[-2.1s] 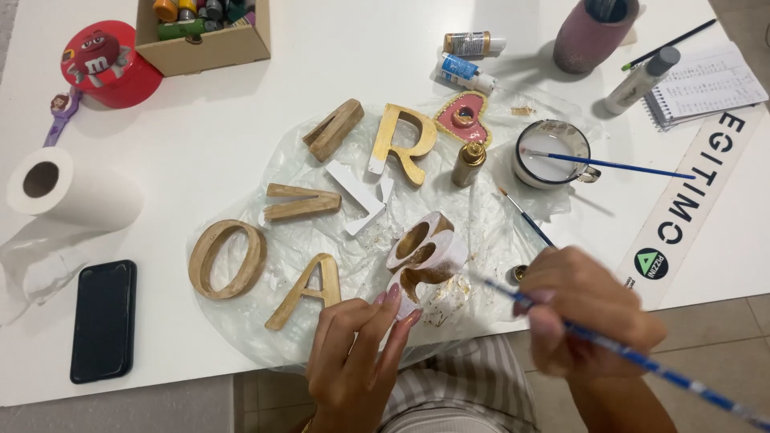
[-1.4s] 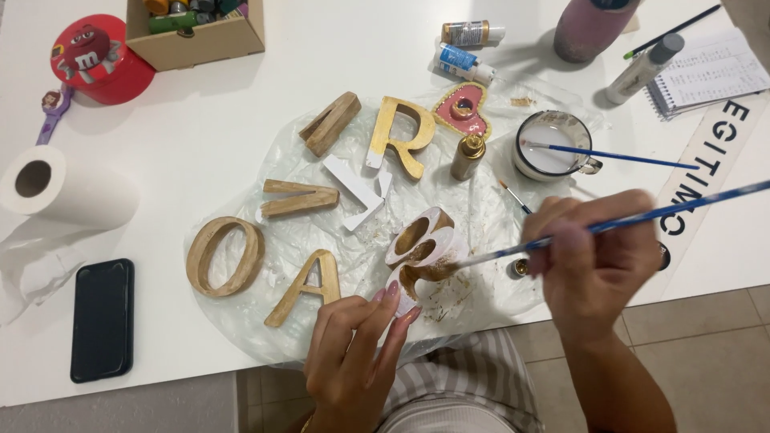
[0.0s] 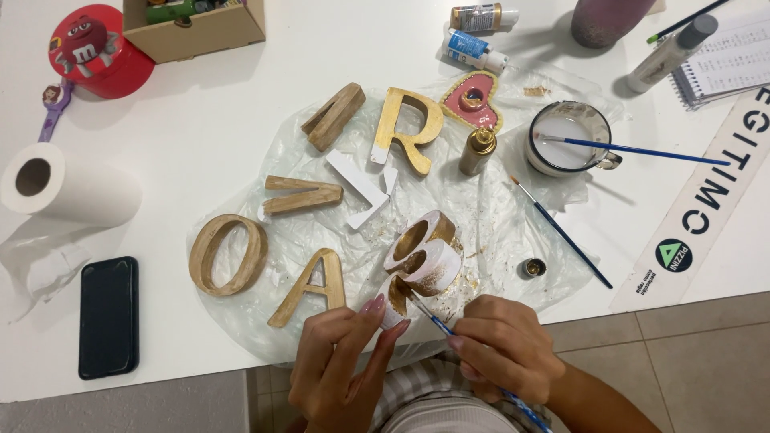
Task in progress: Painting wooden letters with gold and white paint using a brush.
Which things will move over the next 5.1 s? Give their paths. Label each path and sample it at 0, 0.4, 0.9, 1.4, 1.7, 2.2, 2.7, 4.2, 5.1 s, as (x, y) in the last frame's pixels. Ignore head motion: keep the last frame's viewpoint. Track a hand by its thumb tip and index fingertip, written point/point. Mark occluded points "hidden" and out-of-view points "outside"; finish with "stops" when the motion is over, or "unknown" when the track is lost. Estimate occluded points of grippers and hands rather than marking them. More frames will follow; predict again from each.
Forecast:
white and gold wooden letter g: (420, 263) (419, 264) (413, 269) (407, 269) (404, 268) (408, 267) (406, 266) (410, 258) (405, 252)
paint-spattered blue flat paintbrush: (484, 367) (506, 366) (517, 327) (500, 333) (500, 341) (502, 331) (498, 348) (534, 381) (604, 354)
left hand: (401, 316)/(380, 307) (401, 316)/(380, 307) (390, 330)/(366, 315) (389, 334)/(358, 326) (389, 334)/(358, 325) (390, 330)/(362, 323) (388, 325)/(364, 320) (395, 335)/(395, 332) (394, 317)/(381, 316)
right hand: (463, 356)/(454, 338) (478, 342)/(463, 340) (500, 322)/(488, 317) (482, 325)/(468, 325) (485, 330)/(459, 330) (483, 322)/(451, 319) (479, 337)/(447, 333) (484, 351)/(455, 347) (588, 352)/(558, 321)

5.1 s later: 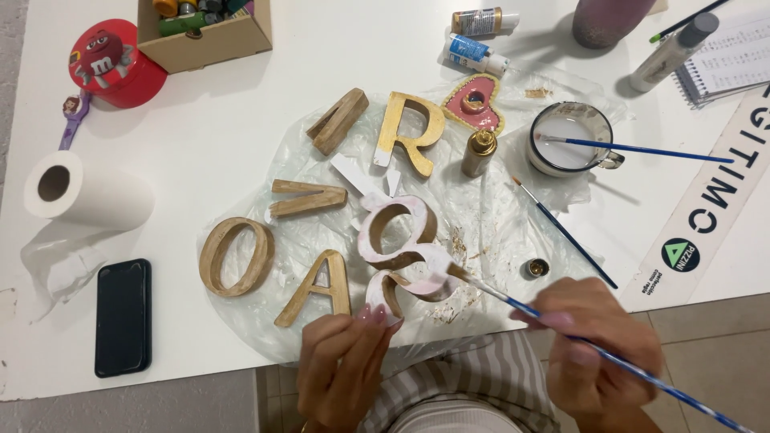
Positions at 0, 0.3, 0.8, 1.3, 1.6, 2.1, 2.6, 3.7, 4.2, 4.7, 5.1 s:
white and gold wooden letter g: (403, 250) (405, 249) (412, 247) (420, 253) (423, 252) (422, 255) (429, 255) (422, 259) stops
paint-spattered blue flat paintbrush: (596, 349) (553, 360) (650, 317) (640, 292) (626, 284) (666, 290) (679, 286) (633, 293) (616, 328) (633, 314) (544, 336)
left hand: (393, 314)/(378, 312) (390, 303)/(372, 301) (395, 301)/(378, 296) (384, 304)/(373, 279) (388, 301)/(379, 275) (387, 304)/(379, 279) (399, 303)/(383, 290) stops
right hand: (580, 346)/(552, 317) (550, 368)/(538, 350) (648, 314)/(642, 302) (601, 279)/(595, 277) (591, 275)/(585, 274) (633, 279)/(611, 275) (600, 281)/(585, 265) (520, 284)/(503, 286) (513, 299)/(500, 296) (522, 281)/(507, 276) (461, 291)/(452, 302)

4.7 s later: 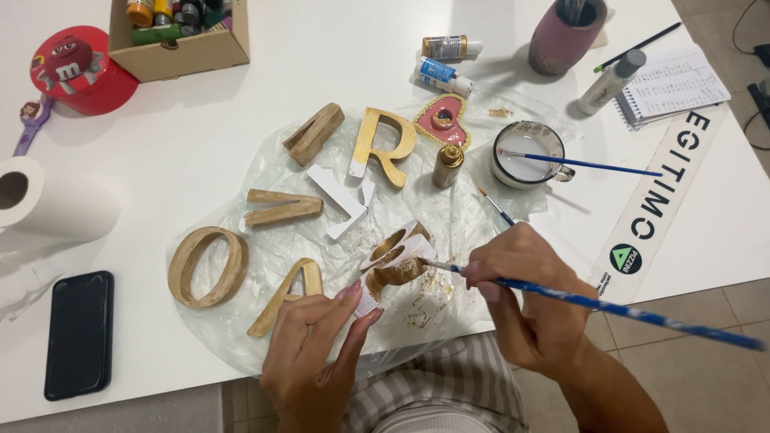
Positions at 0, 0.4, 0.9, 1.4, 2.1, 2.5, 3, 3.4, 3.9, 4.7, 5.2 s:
white and gold wooden letter g: (396, 261) (396, 261) (396, 262) (396, 262) (397, 262) (398, 263) (401, 265) (400, 264) (400, 264) (409, 289) (402, 261)
paint-spattered blue flat paintbrush: (580, 301) (507, 325) (549, 338) (585, 306) (513, 357) (417, 366) (409, 368) (473, 369) (541, 341) (615, 269) (575, 271)
left hand: (374, 305)/(356, 293) (374, 305)/(359, 291) (373, 306)/(357, 293) (376, 306)/(358, 294) (377, 307)/(358, 295) (380, 310)/(364, 303) (385, 312)/(367, 304) (386, 312)/(365, 304) (384, 312)/(365, 305) (381, 343)/(358, 322) (372, 300)/(352, 291)
right hand: (487, 276)/(474, 271) (433, 288)/(425, 298) (455, 289)/(440, 302) (493, 276)/(478, 278) (491, 311)/(481, 328) (424, 342)/(412, 361) (413, 352)/(401, 369) (437, 337)/(431, 340) (468, 298)/(454, 312) (570, 262)/(558, 263) (539, 268)/(530, 274)

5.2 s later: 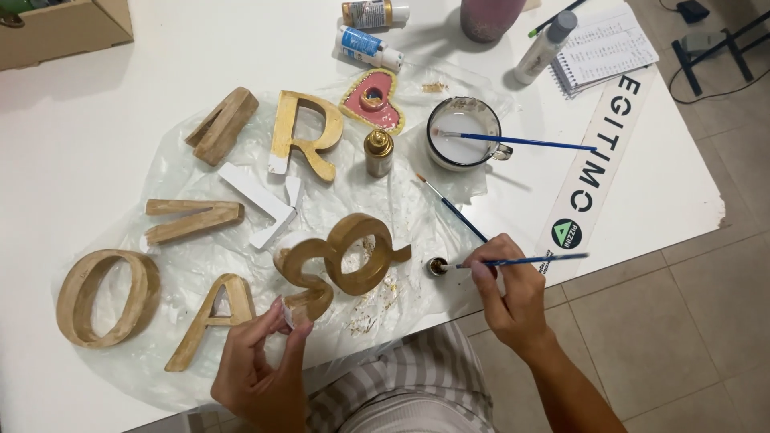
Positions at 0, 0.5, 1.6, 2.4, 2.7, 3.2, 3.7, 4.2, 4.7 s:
white and gold wooden letter g: (337, 265) (330, 262) (330, 262) (334, 271) (334, 268) (330, 288) (340, 292) (335, 284) (330, 278)
paint-spattered blue flat paintbrush: (515, 261) (513, 287) (560, 260) (565, 273) (552, 277) (589, 276) (495, 228) (454, 318) (418, 336)
left hand: (303, 316)/(278, 310) (417, 327)/(395, 292) (285, 342)/(255, 313) (308, 341)/(292, 310) (311, 338)/(289, 318) (297, 359)/(295, 389) (309, 350)/(288, 334) (319, 349)/(295, 341) (320, 345)/(298, 342)
right hand: (478, 261)/(470, 267) (475, 274)/(468, 280) (541, 258)/(534, 263) (539, 270)/(530, 277) (531, 275)/(523, 279) (580, 274)/(570, 267) (480, 238)/(456, 240) (435, 315)/(431, 316) (413, 340)/(412, 331)

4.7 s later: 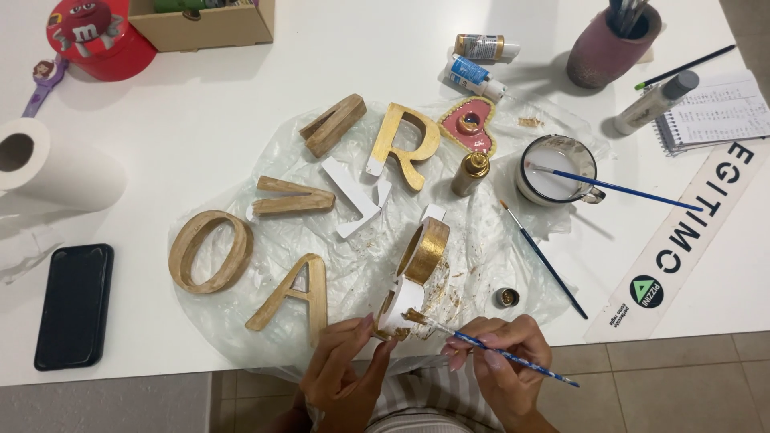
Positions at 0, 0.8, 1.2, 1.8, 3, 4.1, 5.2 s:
white and gold wooden letter g: (413, 277) (410, 269) (412, 274) (410, 270) (405, 263) (408, 264) (410, 267)
paint-spattered blue flat paintbrush: (493, 350) (506, 353) (601, 372) (492, 385) (444, 381) (597, 358) (578, 276)
right hand: (488, 353)/(487, 344) (494, 349)/(490, 347) (562, 357)/(538, 341) (494, 413)/(492, 394) (442, 385)/(433, 403) (535, 335)/(509, 335) (537, 274)/(514, 290)

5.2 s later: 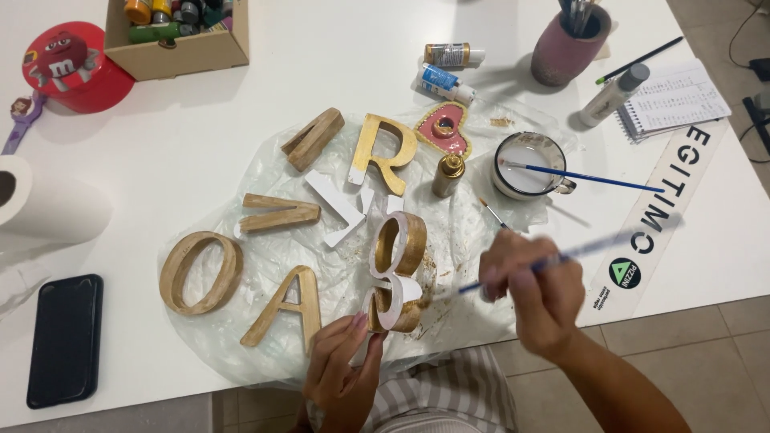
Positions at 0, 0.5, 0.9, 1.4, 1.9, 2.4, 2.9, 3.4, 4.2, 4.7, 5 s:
white and gold wooden letter g: (396, 271) (397, 278) (393, 277) (392, 279) (392, 281) (394, 295) (391, 294) (392, 294) (400, 299) stops
paint-spattered blue flat paintbrush: (547, 262) (518, 291) (445, 369) (465, 375) (543, 378) (509, 370) (478, 383) (494, 376) (561, 372) (572, 371) (567, 374)
left hand: (381, 327)/(366, 325) (374, 332)/(366, 327) (380, 331)/(368, 331) (376, 331)/(368, 332) (373, 334)/(365, 334) (378, 345)/(366, 342) (378, 344)/(365, 342) (378, 340)/(365, 342) (382, 345)/(371, 343) stops
right hand: (511, 264)/(491, 281) (531, 277)/(506, 304) (443, 373)/(444, 386) (464, 382)/(462, 383) (519, 358)/(497, 363) (506, 366)/(483, 366) (464, 394)/(501, 415) (492, 388)/(497, 386) (505, 351)/(492, 339) (518, 353)/(503, 340) (515, 355)/(503, 346)

